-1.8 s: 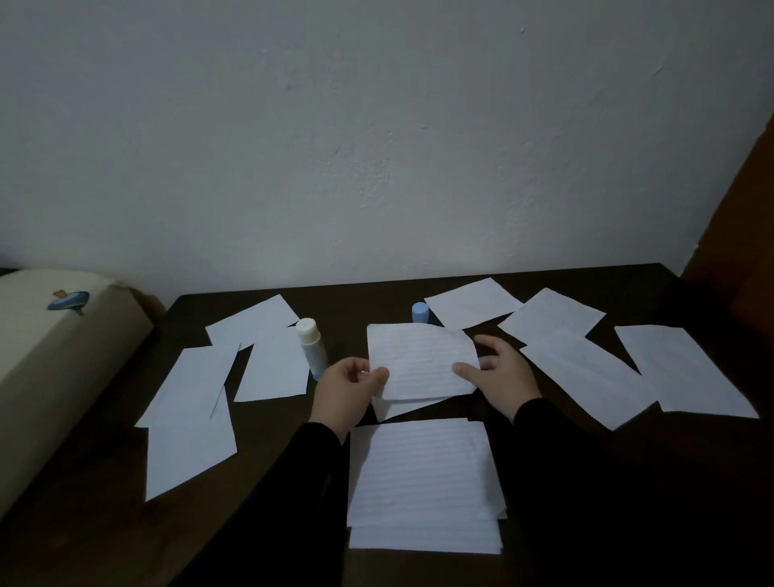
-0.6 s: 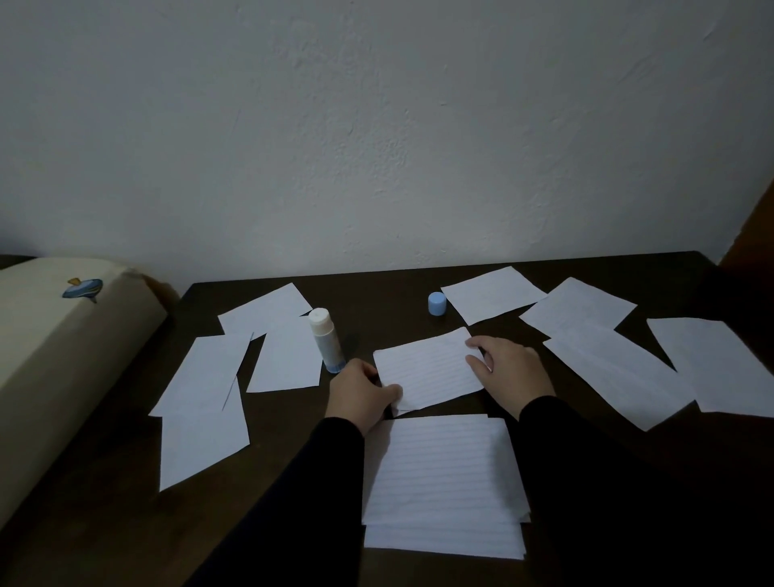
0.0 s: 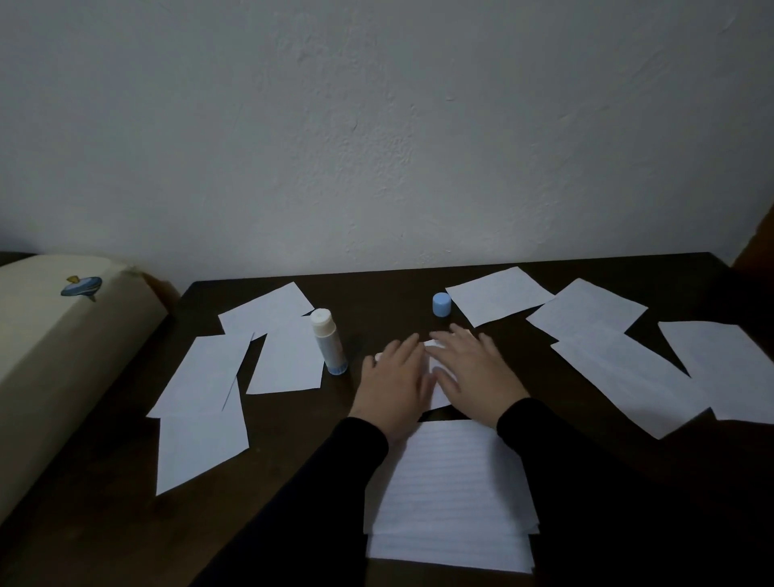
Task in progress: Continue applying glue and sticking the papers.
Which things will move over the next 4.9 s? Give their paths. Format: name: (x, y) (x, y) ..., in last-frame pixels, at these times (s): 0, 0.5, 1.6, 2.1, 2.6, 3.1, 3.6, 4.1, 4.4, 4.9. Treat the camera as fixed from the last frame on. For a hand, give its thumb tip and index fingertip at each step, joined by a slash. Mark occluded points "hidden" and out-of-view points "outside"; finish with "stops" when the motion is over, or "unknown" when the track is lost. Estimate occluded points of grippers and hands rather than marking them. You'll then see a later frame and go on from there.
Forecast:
white and blue glue stick: (329, 341) (329, 341) (329, 341) (329, 339) (326, 346) (319, 358) (329, 372) (300, 373) (246, 375) (199, 377)
lined paper piece: (431, 372) (431, 371) (431, 373) (431, 373) (426, 372) (432, 414) (433, 461) (437, 453) stops
left hand: (433, 367)/(425, 337) (429, 375)/(415, 345) (353, 371)/(348, 377) (345, 344)/(320, 325) (337, 343)/(315, 330) (329, 352)/(307, 338) (343, 371)/(318, 353) (314, 370)/(291, 354) (257, 370)/(238, 356) (205, 368)/(194, 361)
right hand: (432, 362)/(423, 337) (431, 370)/(428, 338) (454, 363)/(468, 338) (432, 362)/(452, 323) (438, 352)/(444, 323) (448, 391)/(444, 376) (417, 458)/(425, 408) (391, 426)/(391, 397) (329, 393)/(333, 378) (294, 374)/(334, 349)

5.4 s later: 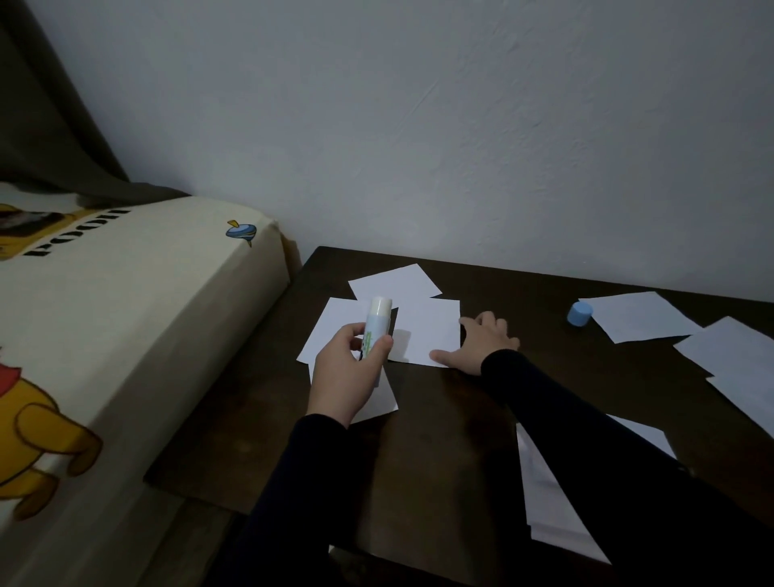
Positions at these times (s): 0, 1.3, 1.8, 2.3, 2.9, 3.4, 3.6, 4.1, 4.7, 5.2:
white and blue glue stick: (375, 333) (499, 319) (532, 343) (544, 378) (544, 350) (600, 349) (600, 352) (649, 373) (616, 370) (558, 356)
white paper piece: (427, 332) (592, 365) (621, 375) (636, 378) (630, 367) (645, 381) stops
left hand: (387, 327)/(365, 317) (512, 322)/(488, 306) (558, 358)/(529, 353) (546, 414)/(537, 399) (553, 368)/(541, 351) (605, 336)/(588, 344) (605, 340)/(596, 346) (658, 382)/(655, 362) (630, 376)/(622, 350) (571, 362)/(563, 340)
right hand: (432, 351)/(465, 322) (614, 333)/(622, 333) (631, 371)/(652, 326) (621, 389)/(624, 341) (610, 367)/(608, 336) (626, 393)/(612, 361) (623, 401)/(608, 366) (632, 406)/(614, 374) stops

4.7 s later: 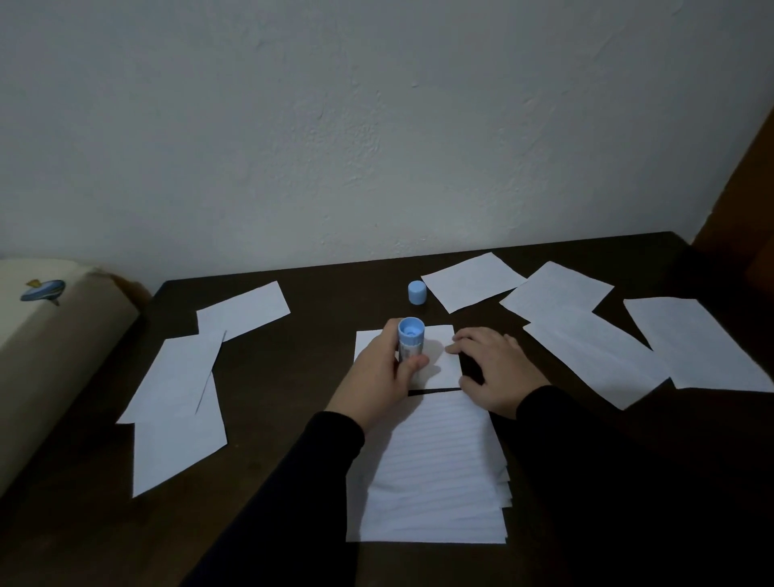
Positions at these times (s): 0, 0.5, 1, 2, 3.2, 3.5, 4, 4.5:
white and blue glue stick: (412, 349) (364, 348) (387, 312) (353, 302) (290, 345) (282, 344) (299, 333) (328, 337)
white paper piece: (422, 359) (422, 359) (422, 359) (422, 359) (394, 363) (392, 365) (386, 331) (379, 361)
left hand: (428, 350)/(421, 326) (380, 350)/(373, 329) (399, 320)/(376, 288) (363, 318)/(348, 285) (308, 348)/(272, 321) (300, 346)/(266, 321) (317, 338)/(283, 310) (348, 343)/(322, 314)
right hand: (457, 374)/(444, 345) (458, 372)/(443, 344) (441, 365)/(438, 333) (442, 364)/(439, 335) (417, 351)/(417, 332) (413, 354)/(411, 332) (399, 313)/(417, 303) (413, 350)/(423, 358)

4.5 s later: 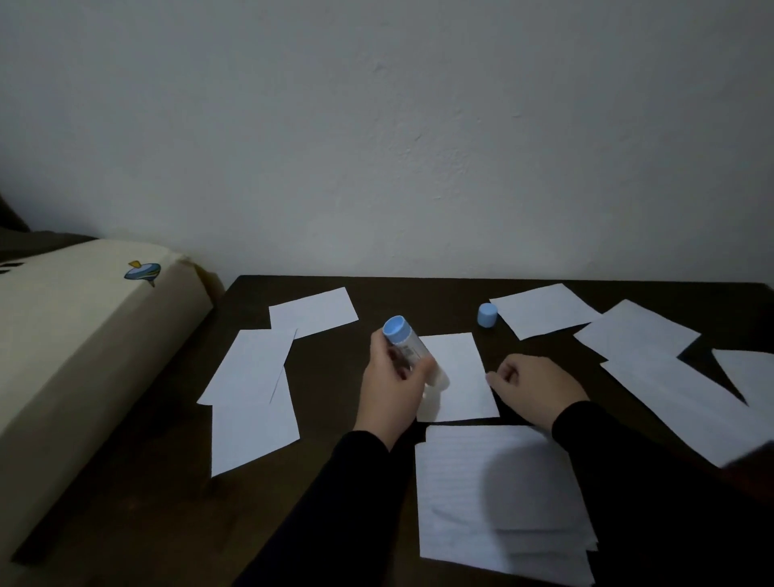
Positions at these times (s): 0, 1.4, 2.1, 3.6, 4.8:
white and blue glue stick: (411, 349) (417, 360) (457, 308) (368, 346) (380, 354)
left hand: (432, 357)/(406, 325) (431, 378)/(420, 345) (467, 322)/(455, 298) (389, 349)/(372, 344) (427, 406)/(402, 393)
right hand: (487, 373)/(496, 382) (485, 405)/(473, 383) (467, 383)/(465, 350) (487, 400)/(485, 370) (489, 439)/(492, 397)

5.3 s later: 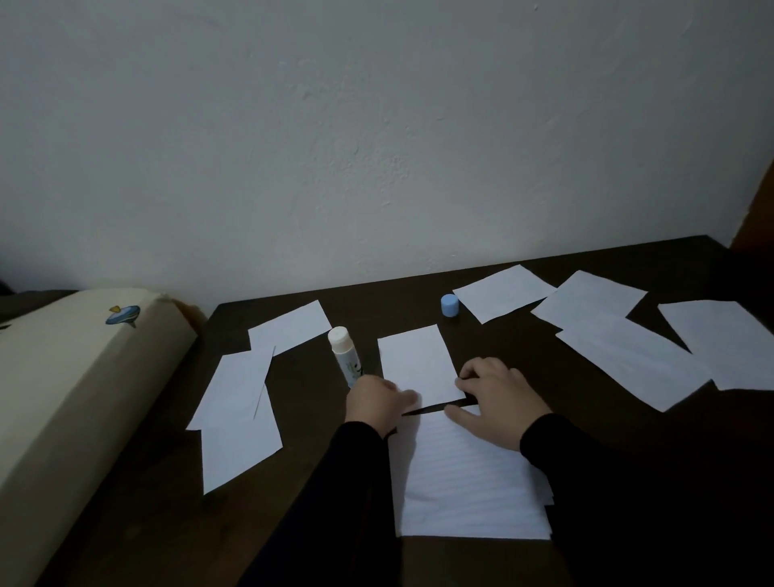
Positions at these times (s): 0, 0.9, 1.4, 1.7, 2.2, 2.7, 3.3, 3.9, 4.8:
white paper piece: (420, 367) (421, 362) (427, 348) (459, 363) (472, 371) (461, 369) (457, 388) (457, 388) hidden
lined paper piece: (633, 359) (633, 359) (633, 359) (633, 359) (621, 351) (600, 352) (504, 353) (454, 351) (456, 372)
left hand: (413, 393)/(403, 398) (446, 386)/(415, 386) (417, 370)/(419, 361) (424, 364)/(424, 357) (437, 363)/(429, 344) (432, 372)/(419, 349) (465, 353)/(467, 357) (418, 356)/(419, 374) (420, 368)/(397, 347)
right hand: (442, 399)/(452, 381) (435, 396)/(448, 380) (454, 372)/(456, 355) (526, 354)/(521, 345) (615, 351)/(654, 328) (610, 362)/(620, 301) (512, 355)/(500, 328) (502, 349)/(506, 345) (498, 357)/(509, 352)

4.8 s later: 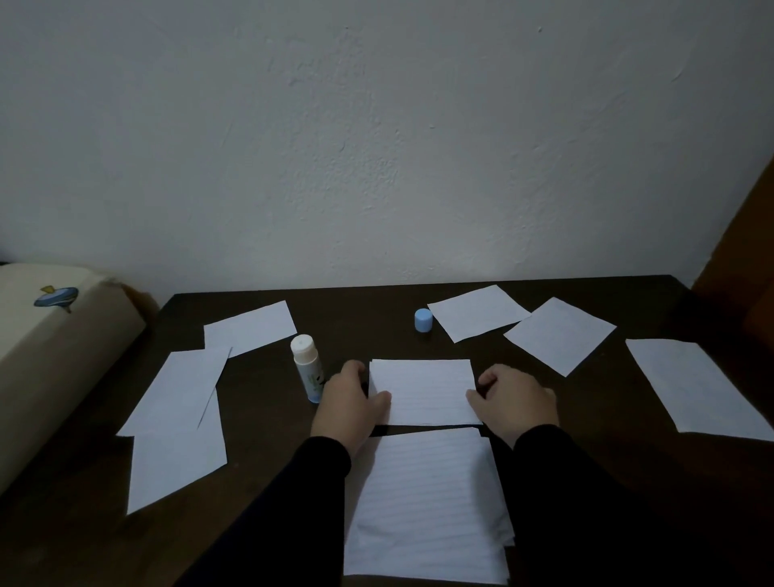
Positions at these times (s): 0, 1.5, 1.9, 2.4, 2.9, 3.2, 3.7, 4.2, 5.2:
white and blue glue stick: (308, 368) (308, 368) (309, 368) (314, 357) (291, 381) (288, 405) (250, 412) (119, 419) (93, 405)
lined paper piece: (423, 392) (419, 391) (419, 391) (416, 377) (416, 443) (420, 471) (410, 449) stops
left hand: (386, 386)/(364, 360) (353, 400)/(349, 409) (329, 385)/(289, 360) (329, 360)/(309, 347) (306, 380)/(286, 364) (306, 405)/(283, 386) (270, 408)/(247, 391) (144, 408)/(122, 400) (109, 393)/(98, 395)
right hand: (468, 380)/(479, 375) (444, 389)/(456, 359) (435, 394)/(454, 353) (448, 370)/(447, 337) (446, 430)/(446, 386) (416, 486)/(425, 434) (370, 456)/(373, 417) (251, 425)/(256, 393) (200, 373)/(214, 356)

